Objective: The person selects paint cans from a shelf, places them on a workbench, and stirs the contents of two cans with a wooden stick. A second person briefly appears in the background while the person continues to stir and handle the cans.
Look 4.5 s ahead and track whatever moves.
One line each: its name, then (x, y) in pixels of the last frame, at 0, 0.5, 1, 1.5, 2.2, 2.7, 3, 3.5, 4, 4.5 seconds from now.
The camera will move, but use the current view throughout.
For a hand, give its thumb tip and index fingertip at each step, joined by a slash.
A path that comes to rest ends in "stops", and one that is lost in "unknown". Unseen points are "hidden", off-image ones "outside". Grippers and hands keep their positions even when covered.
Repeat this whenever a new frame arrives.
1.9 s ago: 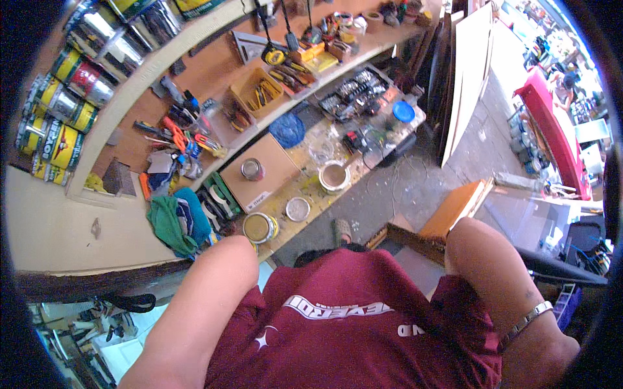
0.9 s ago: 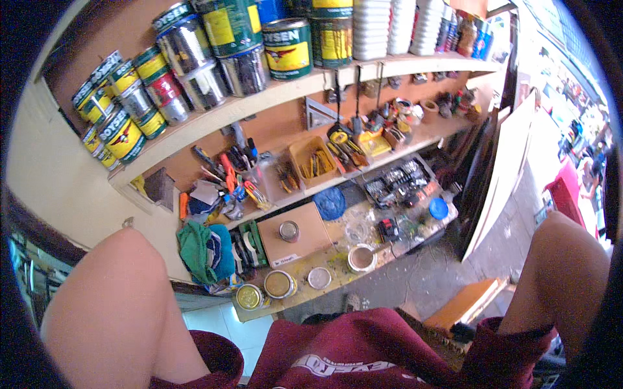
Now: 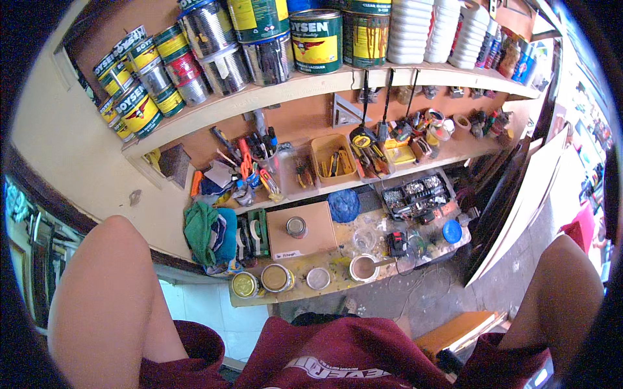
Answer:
open green and yellow can of tan paint: (364, 268) (364, 268) (364, 268) (364, 268) (364, 268) (364, 268) (360, 269) (358, 267) (313, 229) (295, 202)
wooden stirring stick: (384, 263) (384, 263) (384, 263) (384, 263) (384, 263) (384, 263) (379, 265) (370, 258) (293, 193) (278, 143)
left hand: (147, 329)/(145, 298) (153, 306)/(155, 280) (164, 289)/(168, 270) (275, 267)/(280, 274) (330, 250)/(320, 237) (359, 295)/(339, 275) (367, 285)/(343, 267) (362, 281)/(341, 267) (297, 245)/(271, 227) (276, 200)/(256, 189)
right hand: (559, 272)/(549, 272) (555, 247)/(546, 248) (548, 238)/(541, 238) (427, 267)/(430, 273) (390, 329)/(394, 335) (401, 323)/(401, 328) (432, 315)/(429, 322) (438, 318)/(437, 324) (416, 307)/(415, 314) (416, 316)/(414, 323)

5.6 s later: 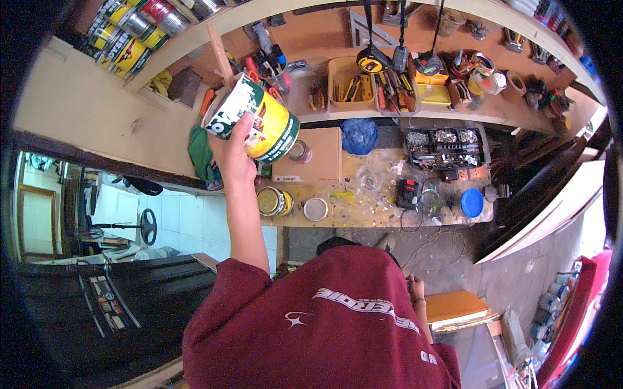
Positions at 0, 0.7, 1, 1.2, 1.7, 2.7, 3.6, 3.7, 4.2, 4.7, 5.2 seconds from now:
open green and yellow can of tan paint: (253, 121) (255, 126) (253, 128) (252, 129) (254, 129) (248, 132) (304, 161) (335, 179) (371, 218) (372, 215) (365, 211)
wooden stirring stick: (221, 55) (224, 59) (222, 63) (222, 62) (224, 65) (220, 70) (318, 105) (357, 133) (398, 220) (390, 227) (398, 211)
left hand: (244, 113)/(232, 100) (253, 117)/(236, 102) (253, 120)/(234, 104) (254, 121)/(233, 105) (258, 122)/(237, 103) (264, 129)/(227, 109) (332, 192)/(288, 137) (355, 215)/(315, 153) (378, 258)/(359, 187) (379, 254)/(361, 185) (374, 250)/(355, 183)
right hand: (410, 272)/(406, 277) (414, 269)/(410, 275) (416, 267)/(412, 273) (416, 266)/(412, 272) (416, 266)/(412, 272) (415, 266)/(411, 272) (420, 226)/(420, 223) (420, 207)/(426, 184) (395, 225)/(399, 214) (384, 237)/(390, 229) (391, 222)/(396, 212)

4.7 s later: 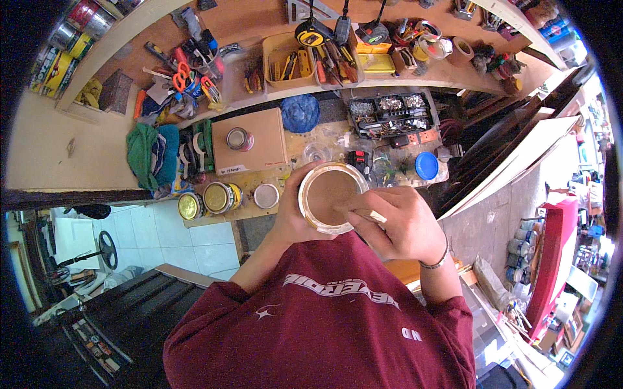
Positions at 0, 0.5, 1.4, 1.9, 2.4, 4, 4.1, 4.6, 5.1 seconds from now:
open green and yellow can of tan paint: (333, 198) (327, 196) (311, 201) (296, 185) (293, 181) (330, 195) (331, 196) (327, 195) (321, 198)
wooden stirring stick: (360, 212) (366, 192) (333, 213) hidden hidden (351, 210) (349, 210) (364, 195) (356, 197)
left hand: (344, 234)/(314, 166) (339, 231)/(307, 165) (327, 229)/(308, 175) (310, 219)/(289, 169) (308, 215)/(276, 167) (336, 232)/(312, 173) (338, 232)/(314, 173) (338, 224)/(311, 170) (335, 227)/(301, 170)
right hand: (351, 220)/(356, 211) (354, 203)/(359, 191) (337, 225)/(337, 216) (320, 214)/(332, 201) (326, 204)/(337, 192) (339, 226)/(345, 214) (338, 223)/(342, 212) (356, 199)/(360, 197) (343, 203)/(348, 194)

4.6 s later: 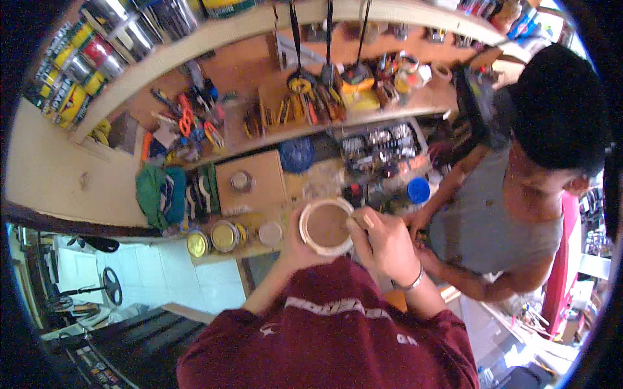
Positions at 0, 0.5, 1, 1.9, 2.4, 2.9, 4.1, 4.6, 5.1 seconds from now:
open green and yellow can of tan paint: (327, 227) (317, 230) (312, 230) (319, 228) (319, 226) (318, 225) (321, 233) (315, 238) (306, 232)
wooden stirring stick: (358, 222) (351, 223) (339, 228) (358, 221) (370, 212) (386, 213) (364, 223) (339, 244) (324, 239)
left hand: (339, 252)/(310, 206) (336, 254)/(302, 205) (335, 258)/(299, 208) (336, 256)/(304, 204) (337, 258)/(304, 204) (336, 257)/(303, 203) (336, 264)/(310, 209) (333, 266)/(310, 220) (322, 257)/(300, 224)
right hand: (352, 226)/(355, 223) (340, 230)/(343, 221) (327, 235)/(327, 225) (348, 224)/(347, 219) (396, 197)/(386, 199) (445, 193)/(430, 192) (372, 226)/(370, 221) (337, 250)/(339, 245) (323, 244)/(324, 239)

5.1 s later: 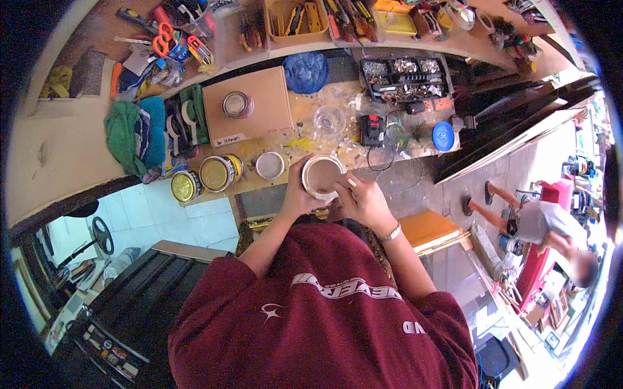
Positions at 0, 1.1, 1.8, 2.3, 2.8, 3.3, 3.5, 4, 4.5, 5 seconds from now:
open green and yellow can of tan paint: (324, 177) (314, 160) stops
wooden stirring stick: (342, 183) (328, 166) (320, 163) (321, 163) (325, 162) (327, 158) (321, 154) (317, 160) (318, 157) (321, 156)
left hand: (332, 198)/(309, 159) (315, 180)/(296, 147) (269, 199)/(258, 187) (269, 206)/(252, 183) (272, 207)/(253, 183) (272, 206)/(255, 181) stops
right hand: (340, 188)/(341, 183) (326, 170)/(327, 163) (319, 169)/(319, 161) (322, 168)/(323, 161) (327, 167)/(328, 161) (326, 160)/(327, 152) (321, 162)/(321, 152) (315, 165)/(316, 157) stops

